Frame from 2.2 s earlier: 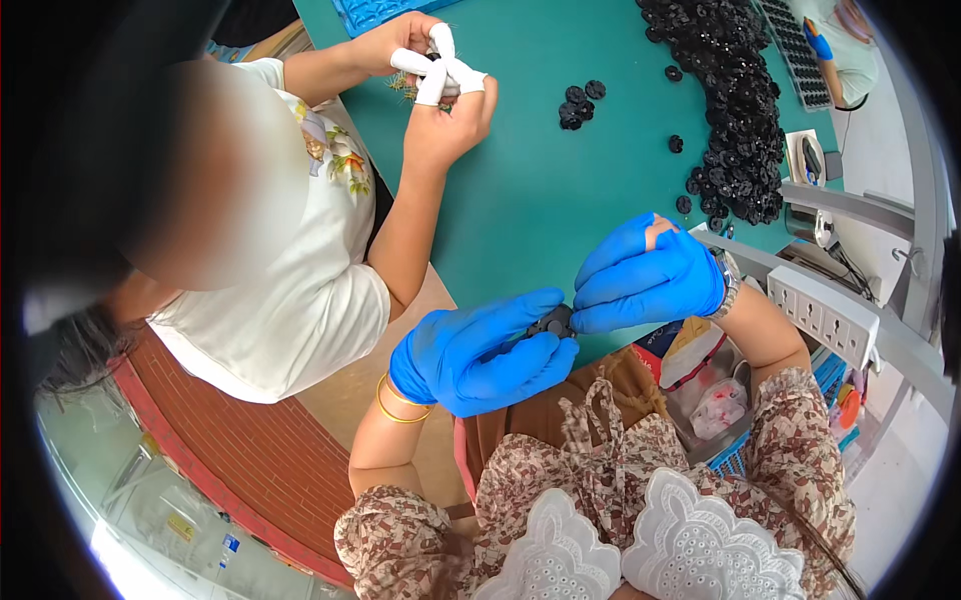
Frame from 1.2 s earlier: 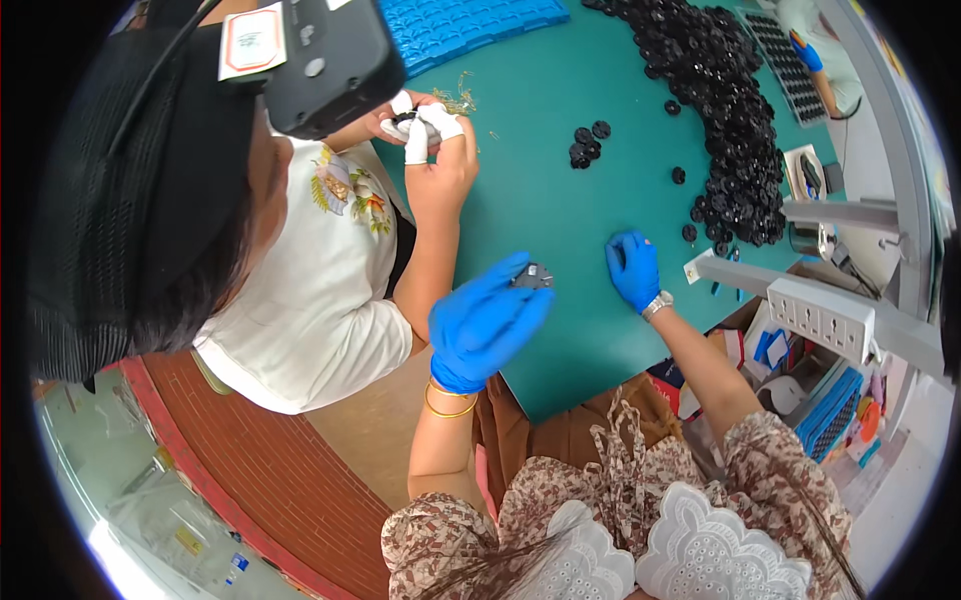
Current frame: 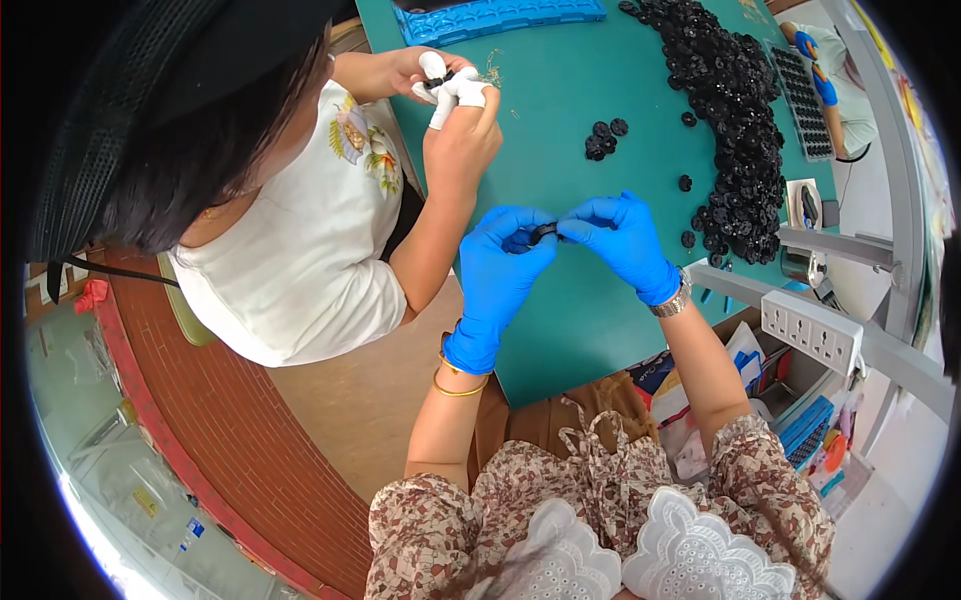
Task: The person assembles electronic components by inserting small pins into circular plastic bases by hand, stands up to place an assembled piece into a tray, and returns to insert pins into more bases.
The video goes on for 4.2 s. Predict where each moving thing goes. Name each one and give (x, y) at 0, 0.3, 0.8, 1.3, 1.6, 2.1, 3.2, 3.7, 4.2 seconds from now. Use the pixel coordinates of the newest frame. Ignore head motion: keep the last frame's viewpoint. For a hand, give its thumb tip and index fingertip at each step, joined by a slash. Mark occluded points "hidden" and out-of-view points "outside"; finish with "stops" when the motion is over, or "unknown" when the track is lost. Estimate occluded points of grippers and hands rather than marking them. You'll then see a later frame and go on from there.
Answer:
left hand: (549, 238)/(546, 223) (554, 244)/(549, 229) (545, 249)/(529, 228) (538, 232)/(527, 213) (551, 228)/(540, 212) (556, 243)/(544, 229) (566, 253)/(555, 239) (567, 253)/(554, 241) unknown
right hand: (562, 233)/(565, 225) (569, 224)/(568, 233) (592, 206)/(579, 233) (631, 215)/(632, 213) stops

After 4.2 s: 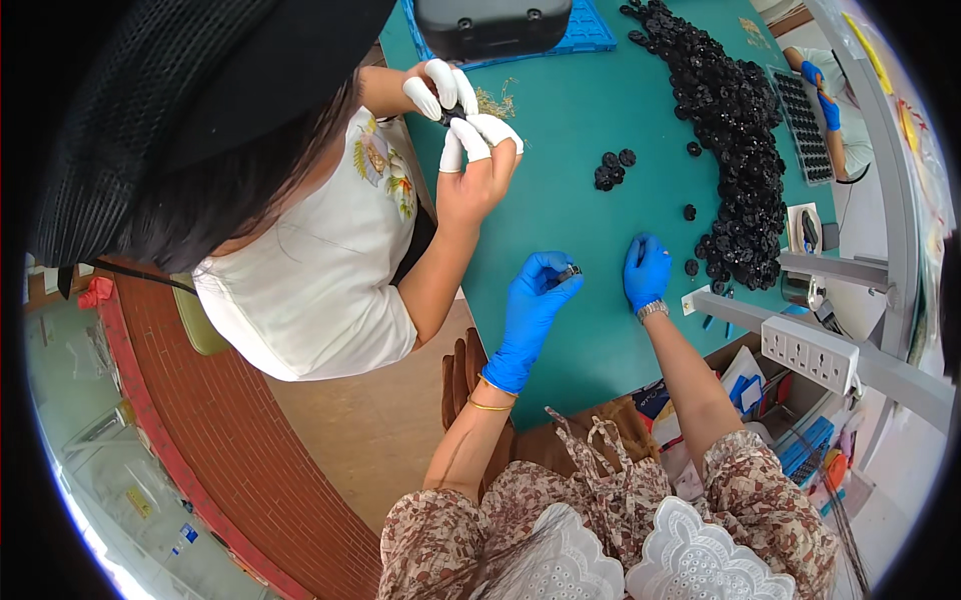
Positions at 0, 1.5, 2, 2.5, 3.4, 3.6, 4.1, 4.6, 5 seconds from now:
right hand: (637, 243)/(640, 243) (580, 208)/(578, 197) (518, 163)/(501, 157) (542, 167)/(528, 169) (556, 169)/(537, 176) (552, 172)/(535, 180) (540, 184)/(535, 192) (531, 195)/(528, 195) (532, 190)/(525, 193)

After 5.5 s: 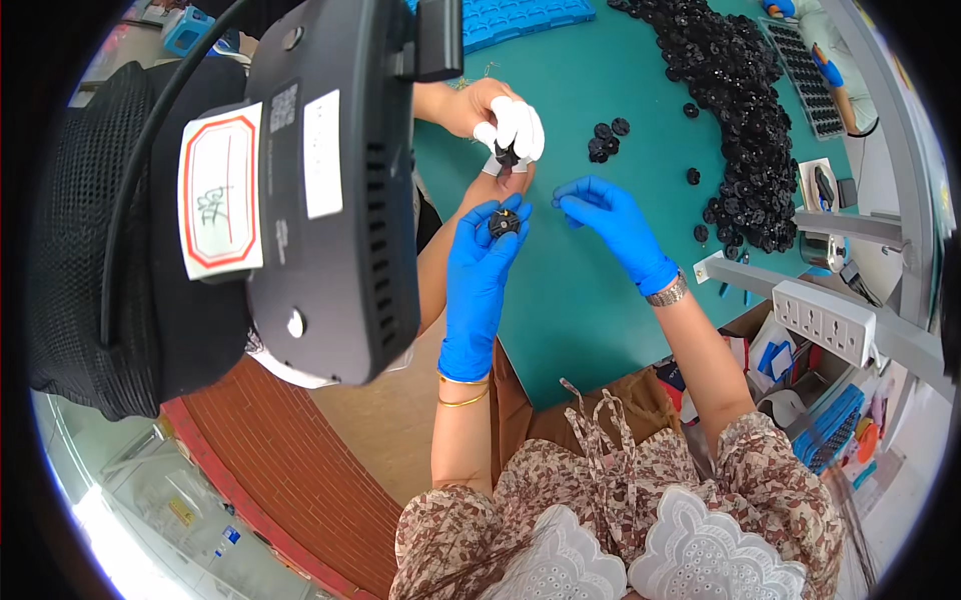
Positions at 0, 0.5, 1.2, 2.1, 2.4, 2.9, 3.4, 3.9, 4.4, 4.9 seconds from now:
black circular plastic base: (503, 223) (500, 242) (494, 251) (538, 293) (554, 286) (544, 239) (540, 235) (531, 230) (529, 204) (539, 196)
small brass pin: hidden hidden hidden hidden hidden hidden hidden hidden (541, 143) (560, 189)
left hand: (513, 235)/(505, 204) (503, 247)/(502, 229) (500, 255)/(498, 239) (547, 296)/(544, 280) (558, 295)/(555, 276) (543, 250)/(540, 225) (534, 238)/(534, 220) (516, 236)/(524, 221) (510, 215)/(523, 200) (540, 207)/(534, 187)
right hand: (566, 202)/(560, 199) (510, 166)/(506, 141) (505, 165)/(490, 136) (659, 249)/(671, 226) (658, 249)/(671, 226) unknown

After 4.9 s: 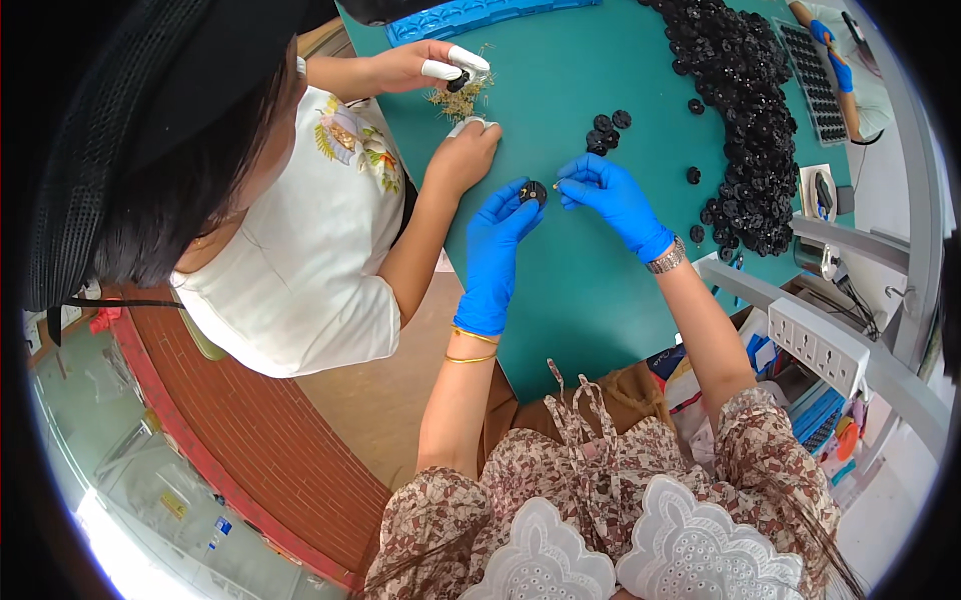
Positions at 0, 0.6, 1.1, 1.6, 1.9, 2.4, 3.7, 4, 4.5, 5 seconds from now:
black circular plastic base: (533, 193) (522, 187) (533, 193) (536, 194) (535, 195) hidden (525, 198) (530, 211) (537, 242) (533, 240)
left hand: (535, 205)/(528, 182) (520, 187)/(518, 175) (533, 195)/(530, 182) stops
right hand: (569, 183)/(558, 179) (548, 171)/(538, 162) (548, 178)/(543, 174) (546, 181)/(542, 180) (547, 184)/(543, 183) (547, 181)/(545, 180) (541, 190)/(538, 188) (546, 205)/(543, 205) (548, 234)/(549, 238) (550, 234)/(551, 237)

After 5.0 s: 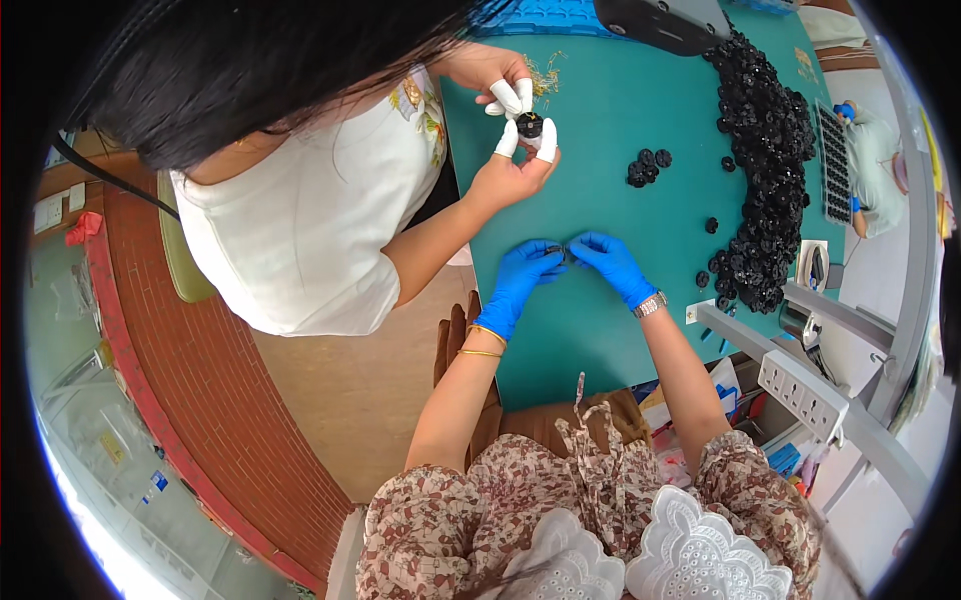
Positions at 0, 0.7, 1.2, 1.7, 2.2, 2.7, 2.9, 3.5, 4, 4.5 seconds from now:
black circular plastic base: (554, 250) (555, 250) (554, 251) (555, 250) (559, 242) (575, 234) (580, 235) (575, 214) stops
small brass pin: hidden hidden hidden hidden hidden hidden (585, 230) (582, 209) stops
left hand: (559, 257)/(558, 249) (559, 255)/(560, 248) (558, 255)/(559, 248) (558, 256)/(559, 248) (560, 248)/(560, 241) (580, 240)/(579, 232) (576, 231)/(580, 228) (568, 210)/(573, 208) stops
right hand: (574, 248)/(571, 252) (572, 250)/(568, 250) (570, 250)/(567, 250) (570, 249)/(566, 250) (583, 234)/(570, 239) (591, 230)/(584, 229) (592, 221)/(588, 225) (590, 201)/(588, 211) stops

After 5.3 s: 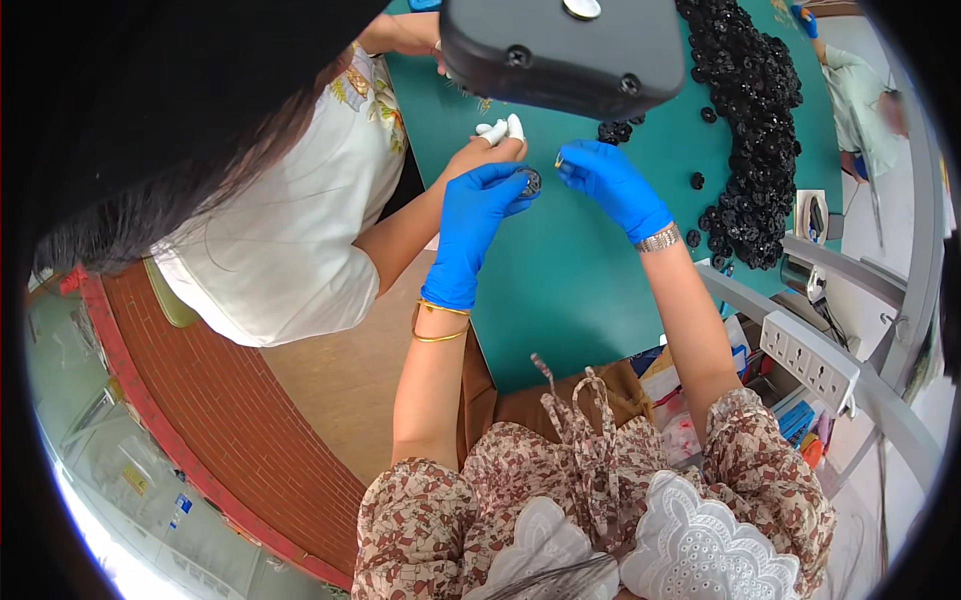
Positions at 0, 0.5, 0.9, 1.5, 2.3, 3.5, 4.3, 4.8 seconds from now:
small brass pin: (559, 159) (540, 170) (540, 177) (536, 175) (536, 171) (530, 179) (536, 184) hidden
left hand: (523, 178)/(528, 173) (524, 176)/(527, 154) (523, 181)/(531, 178) (524, 182)/(526, 175) (525, 177)/(528, 171) (521, 187)/(526, 178) (529, 195)/(533, 184) (535, 198)/(539, 184)
right hand: (567, 149)/(558, 161) (550, 154)/(549, 166) (548, 163)/(550, 175) (542, 168)/(547, 173) (542, 161)/(543, 168) (531, 169)/(533, 175) (539, 174)/(541, 182) unknown

